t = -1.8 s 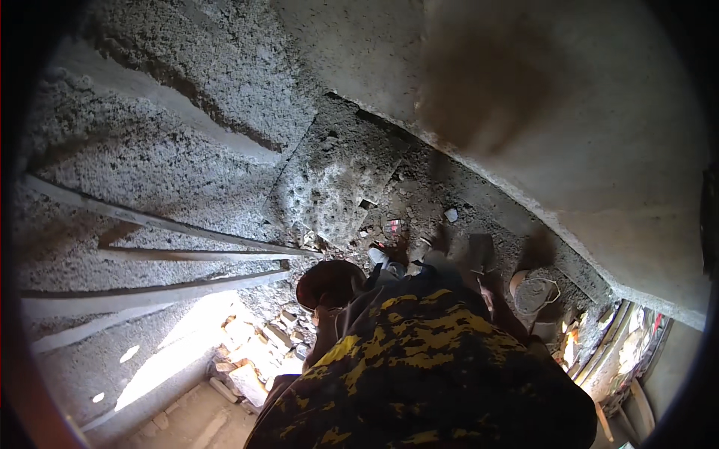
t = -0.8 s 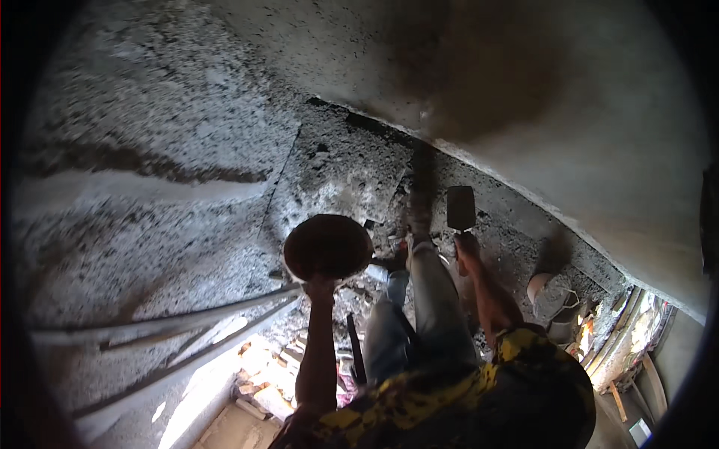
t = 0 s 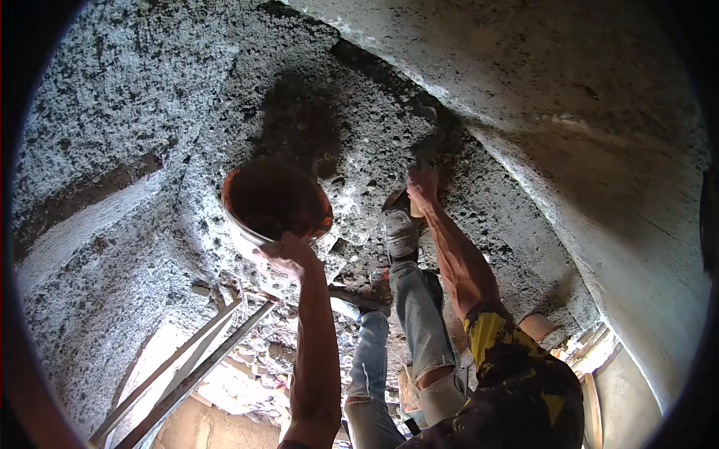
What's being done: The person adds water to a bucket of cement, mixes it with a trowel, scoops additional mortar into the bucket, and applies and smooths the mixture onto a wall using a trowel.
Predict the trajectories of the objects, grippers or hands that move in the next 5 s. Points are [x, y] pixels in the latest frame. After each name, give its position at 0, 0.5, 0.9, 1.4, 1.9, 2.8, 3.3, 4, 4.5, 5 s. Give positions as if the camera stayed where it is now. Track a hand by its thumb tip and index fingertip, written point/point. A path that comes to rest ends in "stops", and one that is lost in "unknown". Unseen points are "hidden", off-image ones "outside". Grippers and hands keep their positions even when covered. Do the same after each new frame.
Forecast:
small mortar bucket: [276, 208] [281, 190] [259, 199] [260, 195] [253, 191] [252, 191] [245, 190] [248, 190] [259, 183] [251, 190]
wooden-handled trowel: [424, 152] [385, 147] [351, 120] [416, 137] [315, 137] [289, 76] [296, 44] [314, 26] [334, 48] [305, 49]
left hand: [283, 237]/[276, 237] [274, 211]/[266, 217] [254, 219]/[245, 221] [253, 208]/[233, 215] [232, 196]/[224, 193] [226, 188]/[215, 180] [214, 182]/[203, 173] [215, 180]/[200, 165] [228, 170]/[213, 158] [220, 176]/[213, 169]
right hand: [408, 167]/[411, 171] [379, 189]/[381, 184] [351, 135]/[358, 133] [396, 160]/[396, 163] [331, 174]/[336, 171] [318, 98]/[324, 96] [317, 70]/[308, 55] [331, 51]/[335, 61] [340, 79]/[346, 71] [317, 79]/[317, 65]

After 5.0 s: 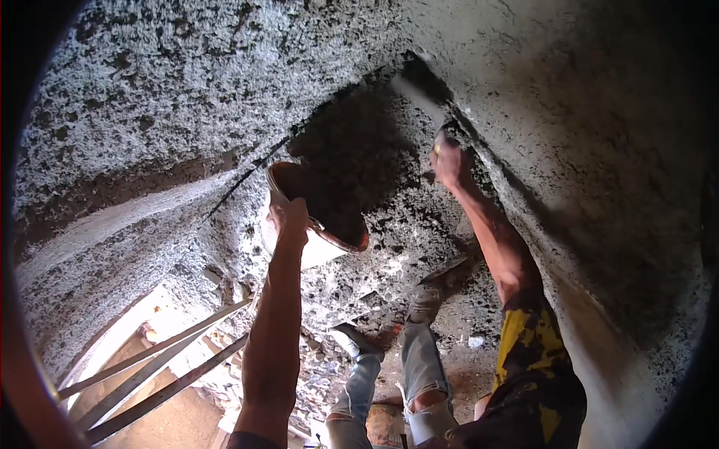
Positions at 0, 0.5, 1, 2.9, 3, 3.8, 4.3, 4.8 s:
small mortar bucket: [316, 213] [306, 214] [320, 208] [322, 215] [325, 215] [285, 272] stops
wooden-handled trowel: [427, 103] [418, 151] [362, 158] [396, 214] [400, 216] [441, 211] [338, 187] [327, 238]
left hand: [299, 197]/[290, 183] [291, 203]/[282, 190] [311, 197]/[296, 174] [317, 209]/[302, 188] [316, 212]/[304, 191] [318, 403]/[306, 387] [341, 418]/[325, 407] [351, 411]/[337, 399]
right hand: [427, 140]/[431, 124] [408, 196]/[413, 196] [393, 195]/[390, 178] [384, 244]/[385, 229] [384, 247]/[385, 233] [434, 241]/[436, 247] [340, 213]/[347, 219] [333, 319]/[338, 305]

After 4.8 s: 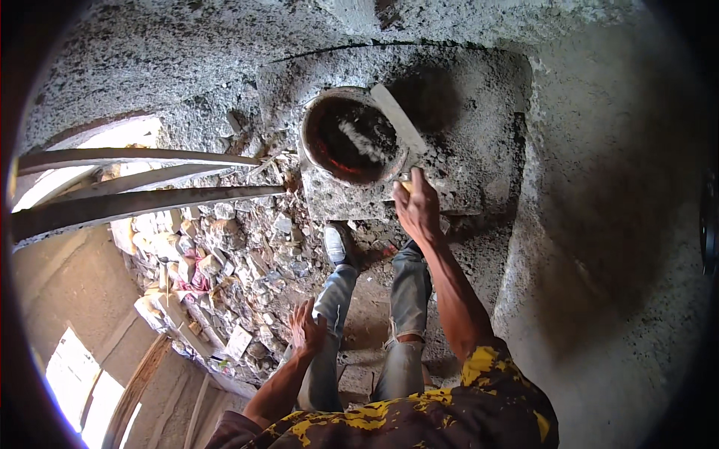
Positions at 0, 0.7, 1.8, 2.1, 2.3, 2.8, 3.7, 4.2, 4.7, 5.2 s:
wooden-handled trowel: [403, 127] [346, 154] [361, 156] stops
clear plastic cup: hidden hidden hidden [315, 386] [315, 386] [315, 386] [323, 433] [372, 434] [430, 369] [427, 408]
left hand: [320, 317]/[310, 300] [301, 316]/[293, 301] [325, 389]/[322, 367] [351, 401]/[355, 378] [354, 403]/[364, 377] [311, 378]/[327, 361] [270, 384]/[271, 370] [233, 335]/[226, 316] [217, 337]/[213, 323] [239, 337]/[236, 320]
right hand: [394, 188]/[407, 177] [353, 207]/[366, 188] [363, 411]/[365, 408] [315, 419]/[313, 415] [288, 415]/[286, 412] [297, 369]/[302, 364] [311, 424]/[314, 425] [364, 435]/[375, 436] [414, 393]/[441, 388] [390, 443]/[426, 432]

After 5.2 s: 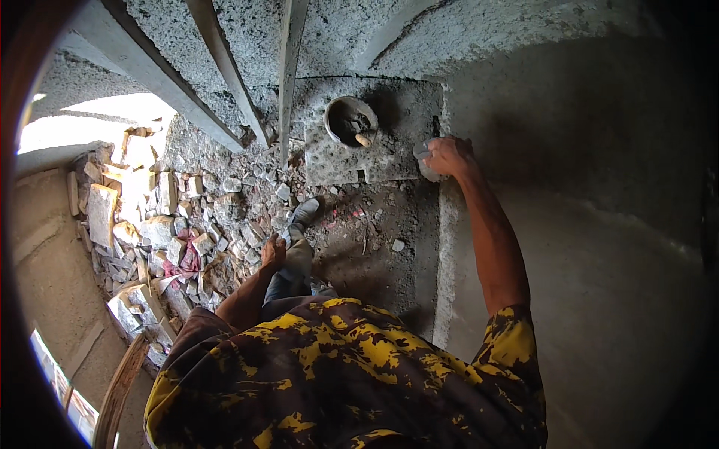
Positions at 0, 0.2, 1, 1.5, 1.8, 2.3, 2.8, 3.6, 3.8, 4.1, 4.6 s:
clear plastic cup: [431, 163] [432, 159] [354, 346] [299, 348] [296, 333] [328, 354] [380, 220] [310, 362] [300, 363] [312, 346] hidden
left hand: [283, 239]/[276, 234] [277, 245]/[270, 240] [262, 250]/[260, 242] [251, 266]/[251, 242] [248, 259]/[244, 237] [250, 257]/[240, 240] [272, 262]/[265, 249] [266, 259]/[266, 247] [283, 266]/[281, 247] [278, 263]/[276, 254] [288, 236]/[283, 226]
right hand: [428, 155]/[435, 151] [429, 147]/[430, 145] [353, 340]/[357, 341] [292, 346]/[293, 345] [291, 327]/[290, 326] [315, 353]/[321, 355] [374, 225]/[377, 223] [305, 357]/[307, 357] [295, 362]/[300, 363] [303, 326]/[303, 325] [392, 253]/[390, 256]

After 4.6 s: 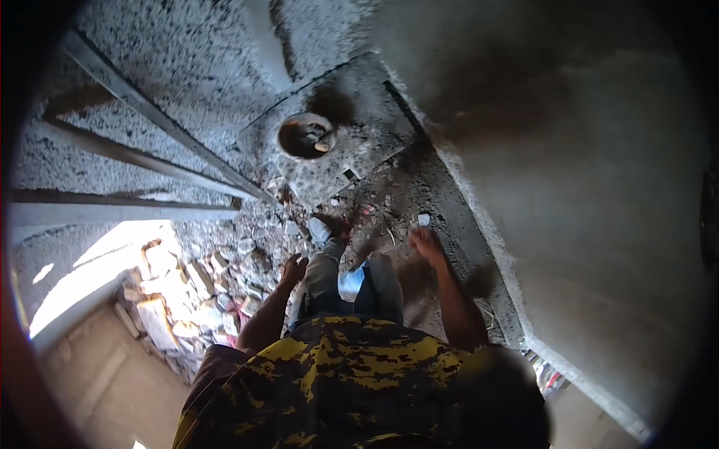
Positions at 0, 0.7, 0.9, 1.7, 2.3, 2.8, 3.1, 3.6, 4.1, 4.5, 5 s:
small mortar bucket: [306, 136] [306, 136] [306, 136] [306, 136] [324, 138] stops
wooden-handled trowel: [317, 141] [334, 138] [329, 137] [324, 127] [332, 142] [332, 132] [328, 124] [330, 150] [331, 135] [321, 120] [340, 134]
left hand: [312, 262]/[306, 255] [364, 246]/[345, 248] [371, 251]/[354, 254] [302, 162]/[284, 166] [316, 156]/[316, 156] [321, 152]/[317, 150] [321, 161]/[316, 158] [323, 164]/[322, 164] [331, 158]/[330, 156] stops
right hand: [412, 236]/[412, 239] [339, 150]/[343, 150] [340, 142]/[341, 147] [339, 134]/[340, 134] [336, 149]/[337, 151] [344, 141]/[343, 137] [349, 123]/[345, 120] [338, 155]/[338, 158] [347, 145]/[347, 141] [334, 121]/[332, 120] [357, 140]/[358, 138]

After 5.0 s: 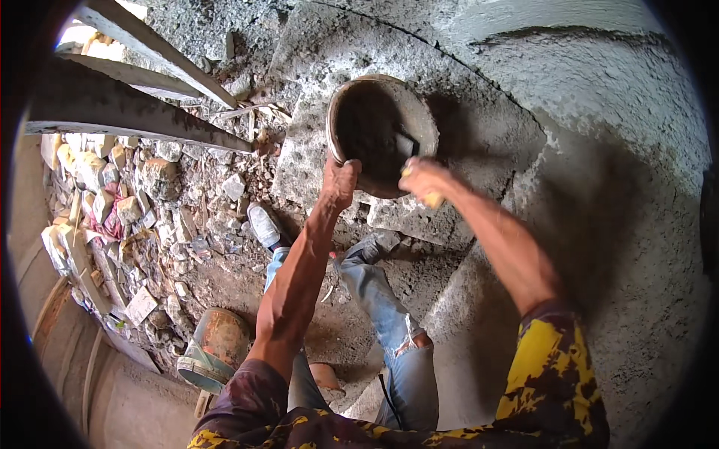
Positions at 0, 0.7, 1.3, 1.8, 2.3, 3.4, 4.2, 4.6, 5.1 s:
small mortar bucket: [382, 135] [393, 127] [370, 133] [379, 133] [379, 133] [416, 284] outside outside outside
wooden-handled trowel: [408, 152] [397, 128] [408, 108] [414, 111] [365, 160] [437, 242] [358, 410] [387, 439] outside
left hand: [364, 164]/[364, 152] [360, 157]/[361, 148] [349, 163]/[349, 151] [353, 167]/[349, 148] [350, 169]/[353, 164] [344, 314]/[347, 293] outside/[265, 440] outside outside
right hand: [415, 187]/[418, 183] [402, 162]/[405, 154] [437, 138]/[445, 135] [437, 144]/[440, 141] [399, 174]/[388, 186] [417, 288]/[422, 288] [367, 421]/[372, 416] [399, 444]/[405, 440] outside

